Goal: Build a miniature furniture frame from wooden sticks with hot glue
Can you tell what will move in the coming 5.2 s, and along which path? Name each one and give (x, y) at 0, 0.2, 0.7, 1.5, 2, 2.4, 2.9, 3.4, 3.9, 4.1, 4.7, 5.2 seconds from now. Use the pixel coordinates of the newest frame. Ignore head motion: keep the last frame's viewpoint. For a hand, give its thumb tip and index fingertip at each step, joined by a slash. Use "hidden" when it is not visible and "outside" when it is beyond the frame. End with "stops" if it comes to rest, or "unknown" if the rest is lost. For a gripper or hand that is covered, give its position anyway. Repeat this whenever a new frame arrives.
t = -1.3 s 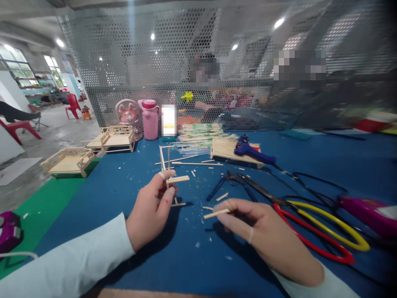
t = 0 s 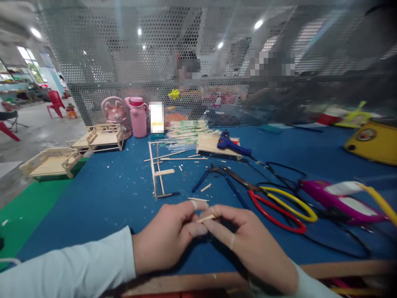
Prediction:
short wooden stick: (207, 219) (195, 205) (193, 204) (200, 206) (198, 209) (200, 210) (203, 212) (204, 215) (206, 215) (204, 214) (206, 219) (207, 220)
red and yellow handled scissors: (264, 198) (264, 198) (256, 192) (240, 225) (228, 229) (224, 230) (227, 232) (226, 235) (243, 240) (233, 240) (232, 242) (233, 244)
left hand: (210, 222)/(215, 214) (204, 207)/(201, 206) (202, 205)/(197, 208) (209, 215)/(206, 211) (203, 216)/(208, 213) (207, 218)/(216, 218) (205, 221)/(218, 224) (202, 221)/(217, 221) (206, 221)/(215, 226) (203, 220)/(217, 228) (203, 225)/(225, 229) (202, 224)/(223, 228)
right hand: (203, 220)/(201, 230) (225, 188)/(227, 183) (258, 191)/(258, 189) (233, 233)/(224, 207) (215, 242)/(211, 212) (212, 248)/(207, 212) (216, 246)/(209, 213) (213, 246)/(212, 219) (229, 244)/(219, 219) (222, 254)/(216, 218) (222, 259)/(215, 223) (223, 258)/(215, 225)

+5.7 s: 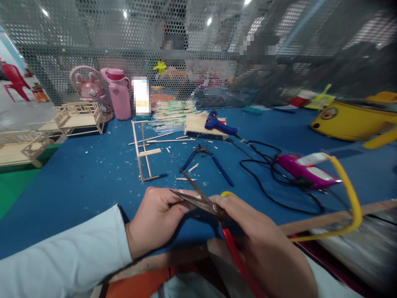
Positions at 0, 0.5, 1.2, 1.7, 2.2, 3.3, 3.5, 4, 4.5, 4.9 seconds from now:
short wooden stick: (197, 198) (197, 196) (196, 196) (195, 198) (197, 200) (169, 170) (164, 158) (154, 156) stops
red and yellow handled scissors: (223, 218) (223, 216) (221, 213) (222, 215) (234, 221) (240, 175) (241, 164) stops
left hand: (192, 202)/(212, 203) (191, 202)/(212, 204) (190, 201)/(210, 200) (192, 202)/(210, 199) (197, 204)/(206, 207) (175, 178)/(167, 161) (139, 155)/(138, 143) (144, 164)/(144, 142) (147, 160)/(148, 154) (148, 159)/(148, 155)
right hand: (210, 233)/(205, 205) (212, 229)/(206, 199) (209, 226)/(205, 197) (205, 235)/(209, 198) (220, 216)/(220, 199) (180, 162)/(168, 168) (170, 153)/(166, 158) (164, 153)/(161, 154) (161, 152)/(160, 156) (161, 154)/(162, 141)

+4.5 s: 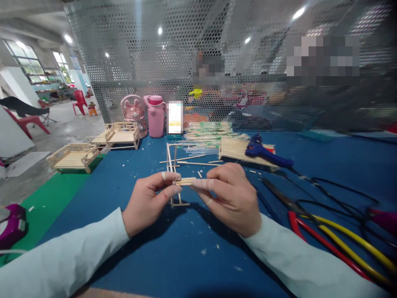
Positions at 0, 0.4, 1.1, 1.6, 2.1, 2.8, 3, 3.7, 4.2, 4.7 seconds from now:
short wooden stick: (184, 183) (186, 183) (186, 184) (186, 184) (186, 184) (187, 183) (187, 183) (188, 182) (189, 185) (222, 209)
left hand: (180, 186)/(181, 180) (181, 186)/(181, 181) (180, 188)/(181, 181) (180, 187)/(181, 181) (180, 188)/(181, 182) (178, 188)/(182, 181) (179, 187)/(183, 182) (180, 187)/(183, 181) (179, 189)/(183, 180) (184, 225)/(181, 188)
right hand: (196, 182)/(194, 185) (195, 183)/(198, 171) (193, 184)/(195, 179) (191, 182)/(189, 178) (191, 182)/(190, 180) (191, 183)/(192, 180) (191, 183)/(192, 180) (191, 182)/(189, 180) (192, 185)/(192, 170) (228, 203)/(217, 174)

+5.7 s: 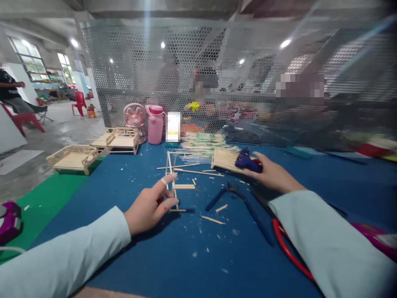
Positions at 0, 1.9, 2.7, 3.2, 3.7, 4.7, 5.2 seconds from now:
wooden stick frame: (174, 182) (185, 206) (185, 208) (184, 209) (183, 205) (179, 203) (179, 202)
blue hot glue gun: (248, 162) (286, 170) (288, 157) (274, 143) (258, 221) (235, 223) (239, 224)
wooden slatted platform with railing: (230, 161) (252, 187) (267, 179) (249, 162) stops
left hand: (174, 201)/(176, 176) (185, 197)/(173, 169) (185, 198)/(174, 170) (185, 199)/(176, 172) (183, 194)/(171, 168) (179, 191)/(166, 164) (179, 190)/(167, 164)
right hand: (242, 168)/(249, 154) (269, 175)/(267, 174) (279, 164)/(284, 165) (260, 147)/(267, 153) (228, 214)/(232, 191) (223, 223)/(214, 196) (226, 225)/(218, 197)

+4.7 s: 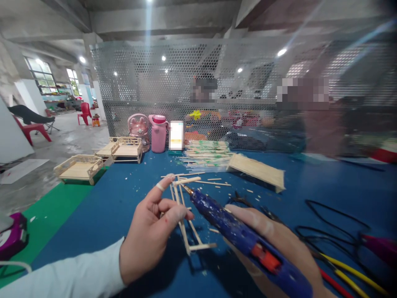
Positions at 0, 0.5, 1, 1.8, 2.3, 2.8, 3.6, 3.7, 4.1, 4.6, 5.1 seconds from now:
wooden stick frame: (185, 215) (185, 214) (185, 215) (185, 214) (175, 217) stops
blue hot glue gun: (245, 238) (249, 240) (247, 242) (250, 240) (267, 184) (236, 186) (232, 184) (228, 184) (225, 185) (221, 188) (245, 193)
left hand: (185, 203)/(170, 174) (185, 202)/(171, 174) (185, 203)/(170, 173) (186, 201)/(171, 174) (180, 177)/(177, 173) (179, 174)/(180, 181) (178, 174)/(177, 173) stops
right hand: (232, 237)/(222, 208) (236, 240)/(225, 210) (233, 242)/(223, 209) (235, 239)/(228, 210) (253, 197)/(243, 190) (229, 196)/(219, 180) (225, 192)/(219, 191) (224, 193)/(217, 188) (222, 196)/(213, 182) (217, 197)/(211, 181) (235, 201)/(228, 187)

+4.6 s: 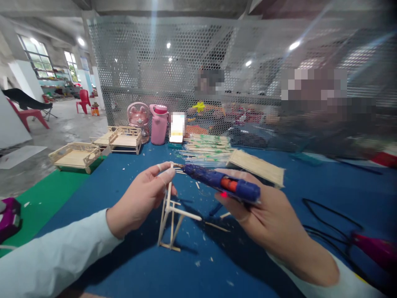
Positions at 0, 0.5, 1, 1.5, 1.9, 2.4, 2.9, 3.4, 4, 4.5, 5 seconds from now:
wooden stick frame: (171, 208) (170, 208) (171, 208) (171, 208) (172, 208) (171, 207) (172, 209) (172, 209) (167, 205) (177, 212) (186, 222)
short wooden stick: hidden hidden hidden hidden hidden hidden hidden hidden (220, 167) (207, 191) (203, 189)
blue hot glue gun: (222, 182) (246, 188) (240, 189) (246, 185) (284, 155) (259, 167) (264, 168) (282, 170) stops
left hand: (179, 166)/(177, 165) (178, 166)/(177, 166) (179, 166)/(177, 165) (178, 166)/(177, 165) (178, 166)/(176, 165) (173, 163)/(172, 169) (161, 148)/(168, 116) (184, 155)/(197, 126) (171, 180)/(177, 175) (183, 177)/(190, 174) (184, 183)/(195, 179)
right hand: (218, 191)/(212, 174) (235, 196)/(229, 182) (233, 197)/(226, 183) (234, 195)/(229, 183) (267, 163)/(279, 149) (263, 164)/(264, 159) (206, 180)/(194, 171) (191, 173)/(186, 183) (225, 171)/(220, 176) (222, 191)/(221, 194) (220, 190)/(222, 200)

